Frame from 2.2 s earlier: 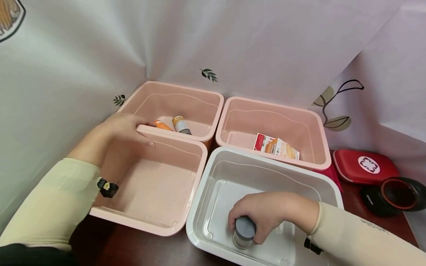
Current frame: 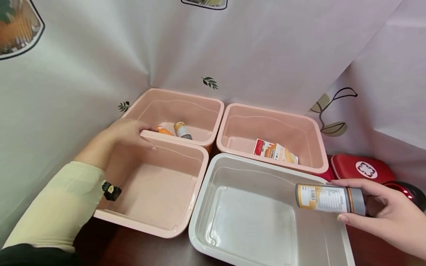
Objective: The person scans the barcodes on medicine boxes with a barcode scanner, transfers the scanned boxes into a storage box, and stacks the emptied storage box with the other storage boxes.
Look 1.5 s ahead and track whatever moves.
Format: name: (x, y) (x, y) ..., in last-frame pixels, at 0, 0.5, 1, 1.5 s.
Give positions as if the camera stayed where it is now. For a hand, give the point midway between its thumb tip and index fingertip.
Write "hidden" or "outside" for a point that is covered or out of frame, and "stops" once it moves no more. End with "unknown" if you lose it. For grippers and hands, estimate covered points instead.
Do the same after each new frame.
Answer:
grey-capped medicine bottle with white and orange label: (330, 199) (354, 208) (376, 211) hidden
right hand: (340, 201) (364, 209) (385, 213) unknown

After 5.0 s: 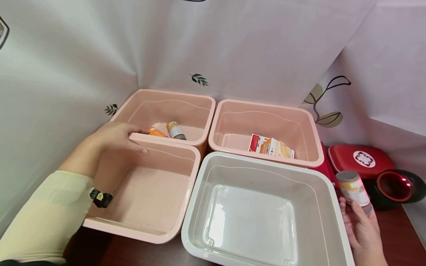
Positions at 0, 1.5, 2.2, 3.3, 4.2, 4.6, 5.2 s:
grey-capped medicine bottle with white and orange label: (354, 192) (371, 197) (385, 199) (380, 192) (373, 200) (374, 198) (356, 195)
right hand: (359, 199) (375, 203) (379, 203) (368, 199) (362, 201) (368, 203) (366, 200)

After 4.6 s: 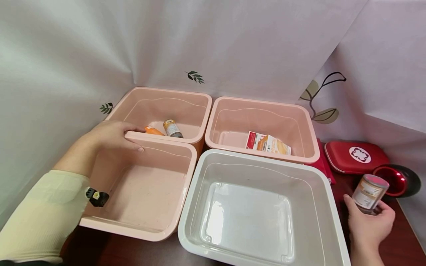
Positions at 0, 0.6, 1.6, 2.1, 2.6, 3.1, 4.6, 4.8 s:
grey-capped medicine bottle with white and orange label: (369, 194) (352, 191) (371, 191) (365, 192) (360, 192) (354, 192) hidden (368, 189)

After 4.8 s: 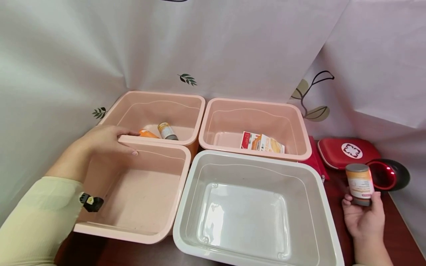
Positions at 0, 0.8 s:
grey-capped medicine bottle with white and orange label: (360, 184) (352, 171)
right hand: (370, 188) (368, 177)

